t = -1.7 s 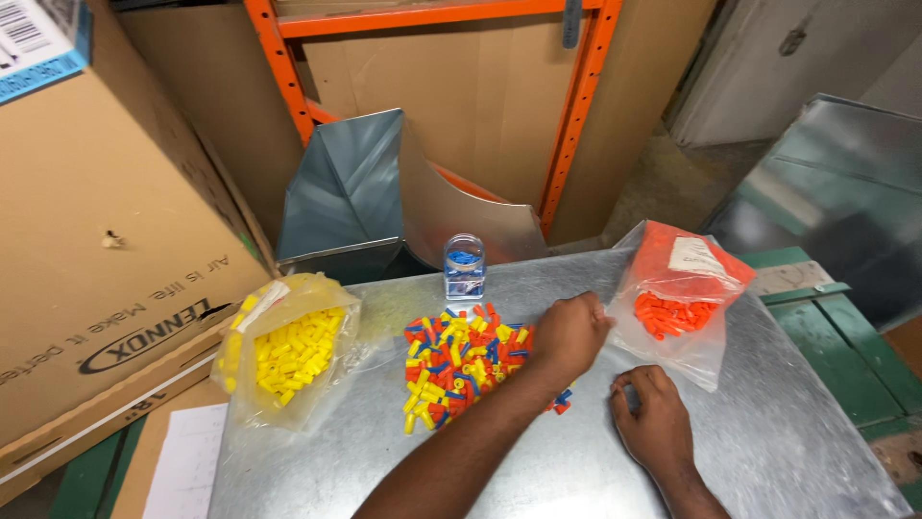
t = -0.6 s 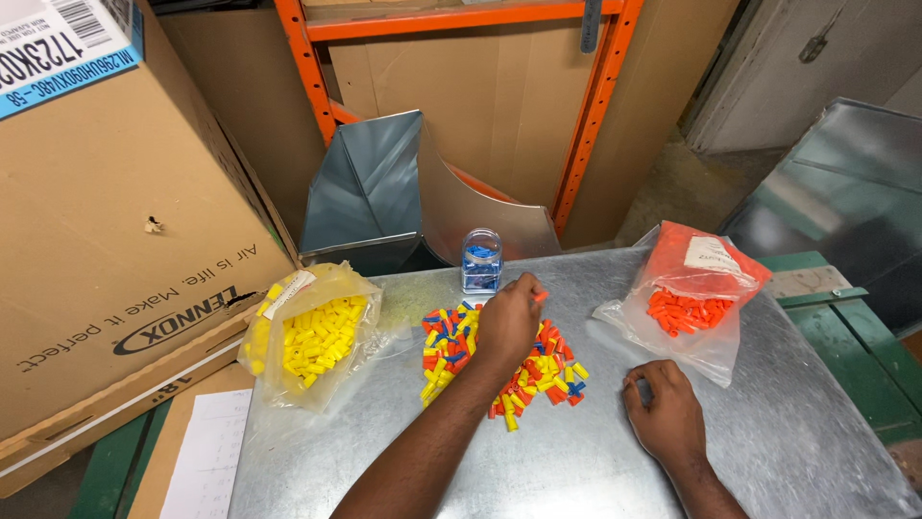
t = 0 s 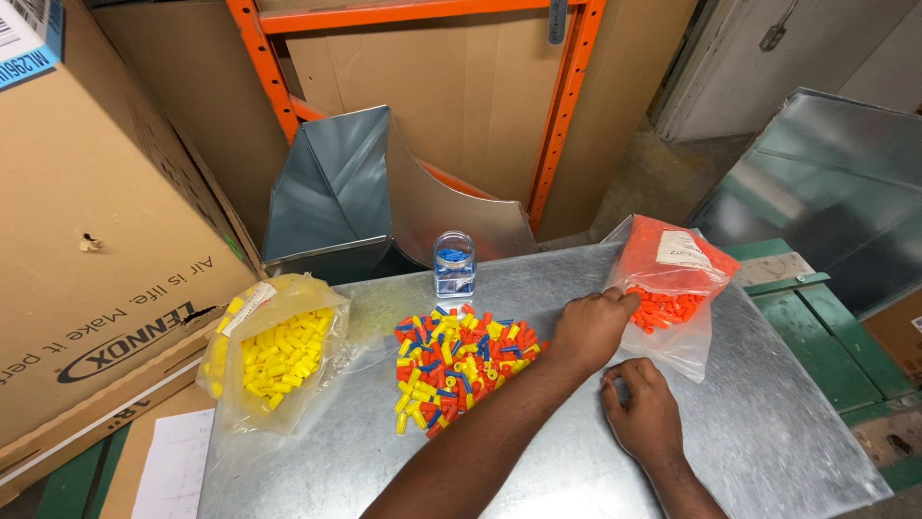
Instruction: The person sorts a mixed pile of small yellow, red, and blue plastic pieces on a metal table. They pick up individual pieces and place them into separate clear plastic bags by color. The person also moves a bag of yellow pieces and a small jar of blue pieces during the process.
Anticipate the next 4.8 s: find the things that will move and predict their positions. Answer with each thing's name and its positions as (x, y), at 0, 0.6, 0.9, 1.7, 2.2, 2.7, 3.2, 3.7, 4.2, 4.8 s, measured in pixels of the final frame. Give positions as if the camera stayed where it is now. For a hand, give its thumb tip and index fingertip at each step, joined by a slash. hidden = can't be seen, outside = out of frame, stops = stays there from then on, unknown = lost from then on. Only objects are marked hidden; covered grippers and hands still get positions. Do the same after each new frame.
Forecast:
small red plastic piece: (547, 356) (547, 356) (547, 356) (547, 356) (547, 356) (563, 333) hidden hidden hidden hidden
left hand: (610, 320)/(623, 313) (520, 335)/(524, 310) (524, 329)/(527, 307) (599, 299)/(612, 298) (547, 347)/(551, 327) (562, 339)/(567, 324) (620, 314)/(631, 294) (550, 357)/(559, 345) (598, 318)/(604, 324) (640, 333)/(658, 337)

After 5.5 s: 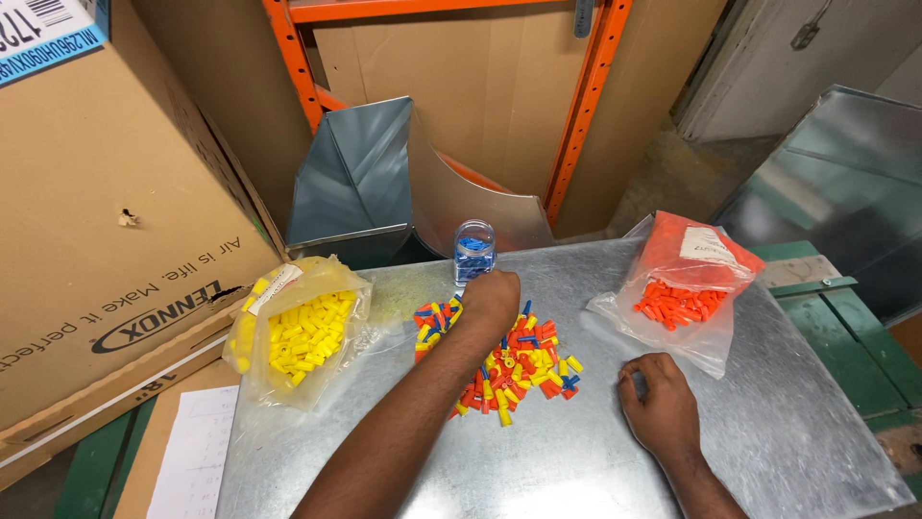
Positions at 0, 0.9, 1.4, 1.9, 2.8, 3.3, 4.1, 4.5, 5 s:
left hand: (508, 317)/(512, 292) (653, 326)/(649, 309) (526, 296)/(530, 293) (491, 321)/(496, 292) (654, 316)/(660, 288) (530, 300)/(529, 292) (477, 225)/(495, 236) (451, 275)/(451, 279) (430, 319)/(427, 298)

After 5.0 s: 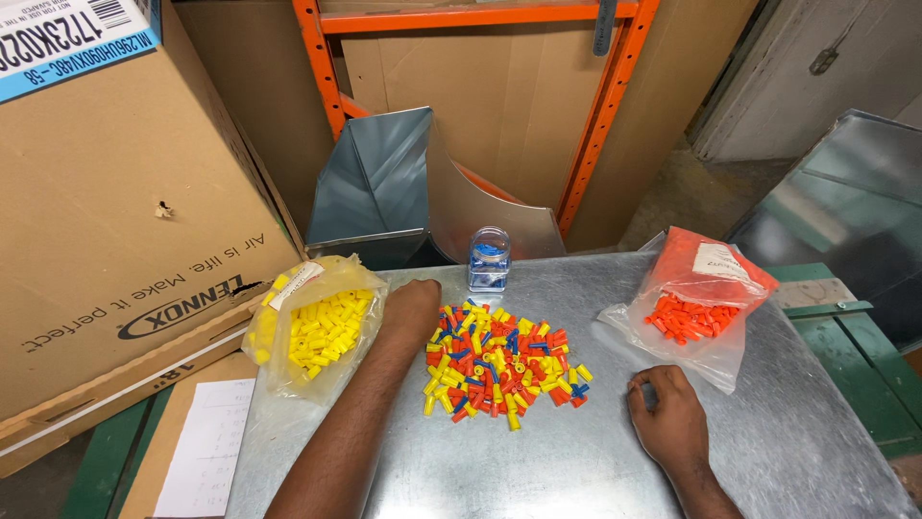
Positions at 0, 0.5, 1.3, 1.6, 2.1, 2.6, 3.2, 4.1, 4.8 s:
left hand: (441, 320)/(438, 299) (444, 325)/(441, 284) (467, 243)/(475, 249) (467, 296)/(471, 298) (469, 309)/(469, 296) (463, 321)/(468, 298) (461, 305)/(463, 294) (479, 297)/(481, 293) (479, 305)/(486, 282)

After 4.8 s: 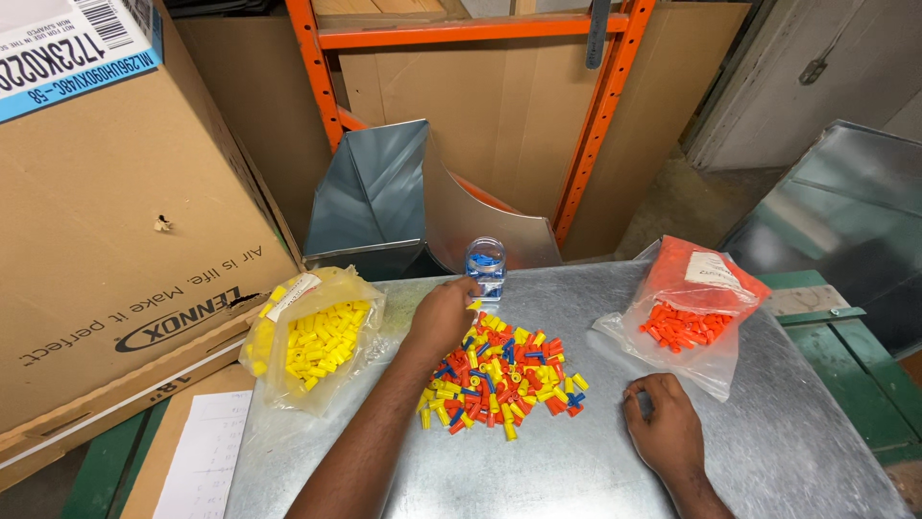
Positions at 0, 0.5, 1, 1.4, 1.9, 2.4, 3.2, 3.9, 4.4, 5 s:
small yellow plastic piece: hidden hidden hidden hidden hidden (465, 323) (431, 327) hidden hidden hidden
small red plastic piece: hidden hidden hidden hidden hidden hidden hidden (428, 323) (482, 325) (555, 328)
left hand: (474, 314)/(481, 291) (473, 307)/(472, 291) (343, 330)/(339, 304) (383, 333)/(382, 313) (437, 327)/(449, 303) (457, 326)/(465, 309) (435, 337)/(428, 324) (410, 339)/(408, 336) (432, 340)/(436, 314) (558, 339)/(561, 329)

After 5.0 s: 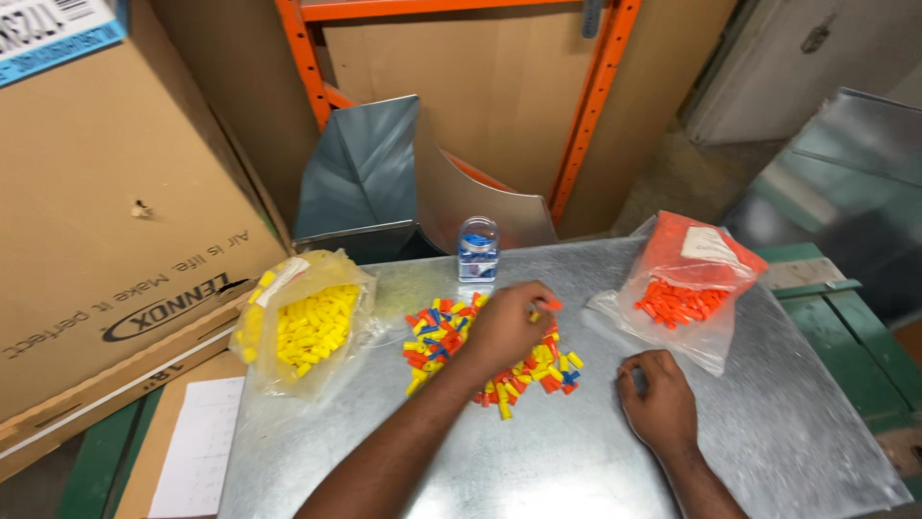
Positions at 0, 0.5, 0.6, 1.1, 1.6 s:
left hand: (553, 316)/(557, 306) (630, 317)/(632, 311) (588, 314)/(596, 316) (437, 304)/(431, 295) (453, 289)/(441, 290)

